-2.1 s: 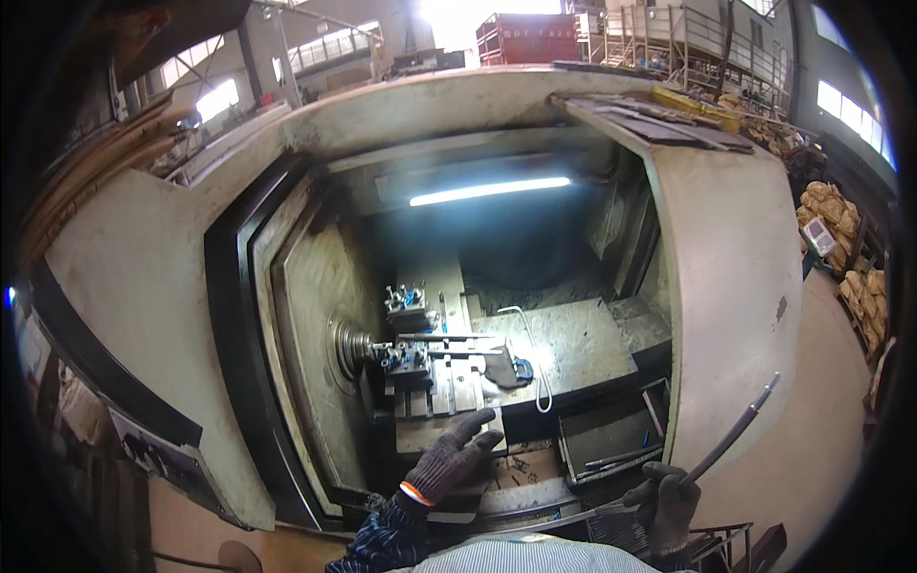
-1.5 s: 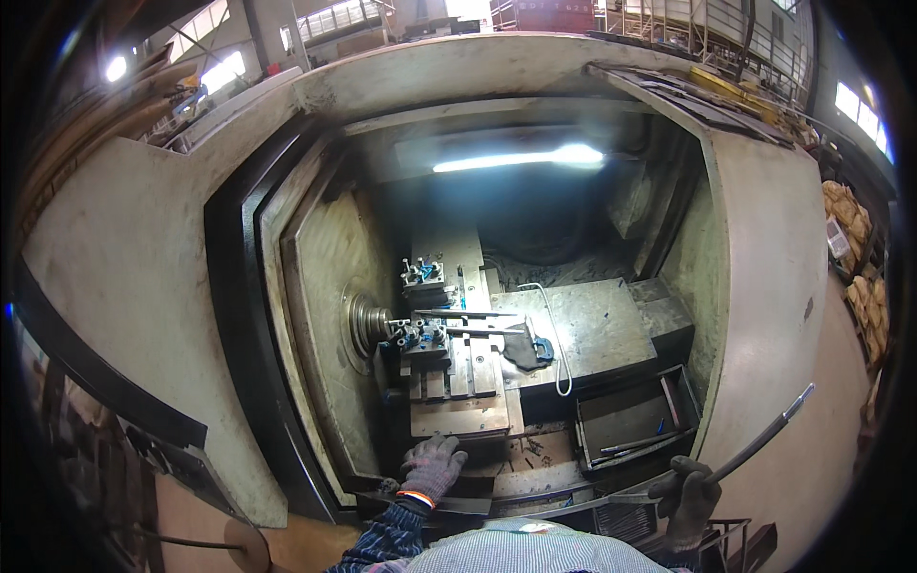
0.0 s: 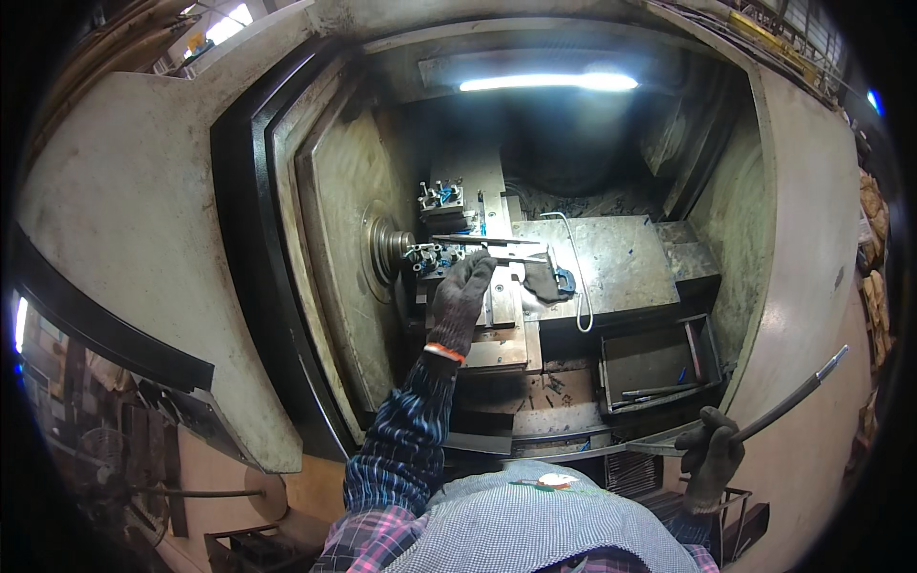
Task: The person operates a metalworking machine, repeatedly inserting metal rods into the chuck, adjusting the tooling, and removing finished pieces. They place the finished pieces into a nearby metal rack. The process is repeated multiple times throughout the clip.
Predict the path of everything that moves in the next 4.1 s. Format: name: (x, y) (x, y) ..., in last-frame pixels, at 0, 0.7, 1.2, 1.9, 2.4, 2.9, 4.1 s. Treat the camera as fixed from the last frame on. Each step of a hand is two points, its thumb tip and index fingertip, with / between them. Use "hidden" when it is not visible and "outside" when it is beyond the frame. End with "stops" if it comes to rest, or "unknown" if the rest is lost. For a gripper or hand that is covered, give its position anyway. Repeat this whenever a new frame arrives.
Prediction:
steel rod with machined tip: (781, 408) (780, 409) (779, 406) (770, 407) (764, 402) (773, 413) (486, 230)
steel rod with machined tip: (420, 248) (420, 248) (420, 248) (420, 248) (420, 248) (422, 220) hidden
left hand: (483, 264)/(481, 252) (466, 243)/(452, 239) (462, 245)/(447, 239) (477, 229)/(473, 224) (491, 227)/(478, 215) (430, 244)/(424, 239) (211, 426)/(176, 412)
right hand: (726, 425)/(708, 414) (726, 425)/(710, 412) (724, 424)/(708, 412) (720, 427)/(703, 414) (718, 429)/(698, 417) (715, 431)/(698, 421) (515, 247)/(517, 237)

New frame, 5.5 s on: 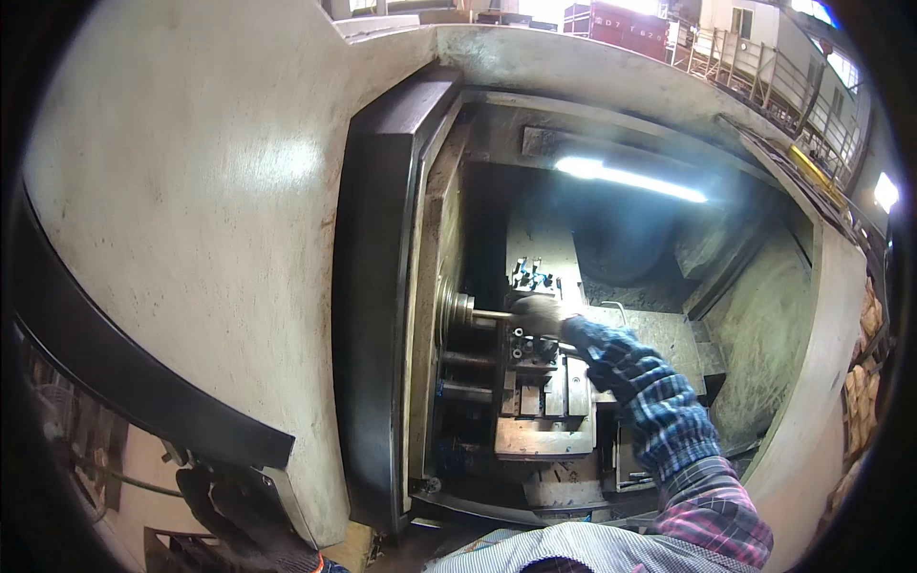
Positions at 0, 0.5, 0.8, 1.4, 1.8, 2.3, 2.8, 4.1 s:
steel rod with machined tip: (499, 315) (475, 315) (476, 315) (480, 317) hidden hidden hidden hidden
left hand: (236, 492)/(199, 471) (232, 483)/(202, 474) (251, 494)/(213, 481) (294, 515)/(249, 488) (466, 560)/(450, 543) (703, 568)/(727, 550) unknown
right hand: (504, 325)/(517, 319) (477, 339)/(486, 321) (483, 338)/(485, 319) (493, 341)/(499, 301) (589, 471)/(613, 434) outside outside unknown

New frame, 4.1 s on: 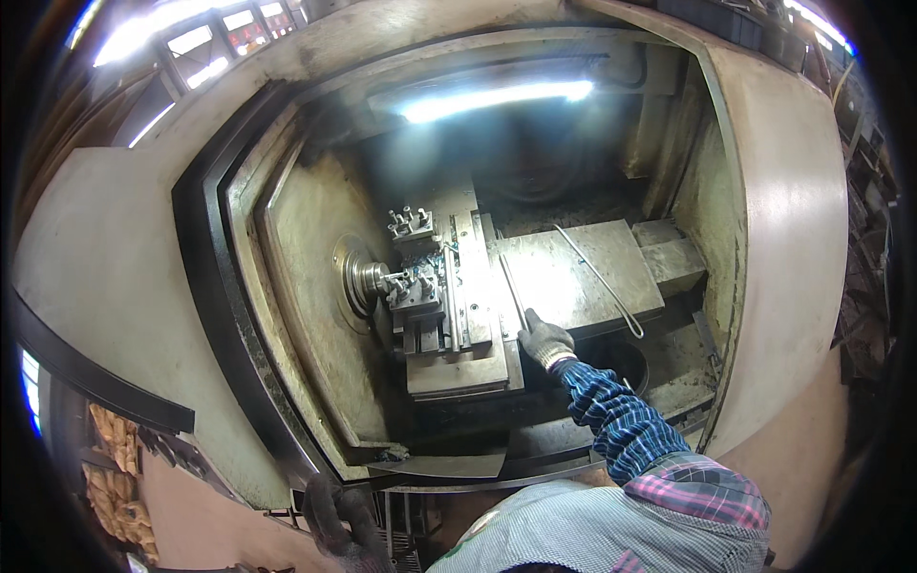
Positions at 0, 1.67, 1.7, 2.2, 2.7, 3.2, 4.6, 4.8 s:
plain steel rod: (513, 292) (455, 233) (454, 234) (497, 351) (544, 382) (562, 383) (416, 296) (432, 263)
steel rod with machined tip: (397, 275) (397, 275) (397, 275) (397, 275) (397, 275) hidden (230, 468) (246, 525)
left hand: (352, 499)/(321, 481) (467, 340)/(457, 323) (467, 341)/(458, 323) (466, 344)/(466, 331) (499, 351)/(491, 333) (397, 252)/(388, 241) (187, 453)/(184, 422) (182, 488)/(171, 466)
right hand: (522, 333)/(532, 318) (480, 258)/(457, 220) (480, 260)/(456, 223) (528, 378)/(521, 351) (576, 417)/(577, 390) (564, 430)/(560, 419) (469, 321)/(466, 302) (468, 270)/(477, 264)

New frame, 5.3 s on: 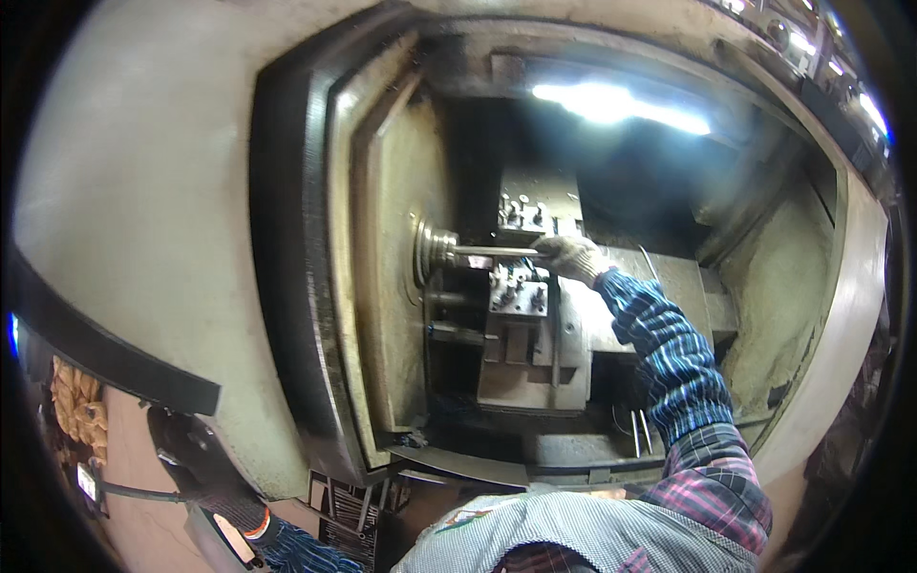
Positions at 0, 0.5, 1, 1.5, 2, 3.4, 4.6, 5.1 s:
plain steel rod: (502, 252) (475, 254) (484, 254) (464, 253) (465, 251) hidden hidden hidden
steel rod with machined tip: (201, 480) (193, 486) (187, 491) (184, 473) (209, 483) outside hidden outside
left hand: (165, 433)/(154, 408) (170, 443)/(142, 425) (154, 471)/(145, 432) (174, 436)/(154, 415) (199, 453)/(173, 431) outside unknown
right hand: (531, 264)/(531, 254) (503, 257)/(508, 252) (495, 226)/(515, 247) (454, 224)/(455, 238) (479, 237)/(486, 246) (465, 238)/(464, 209) outside outside

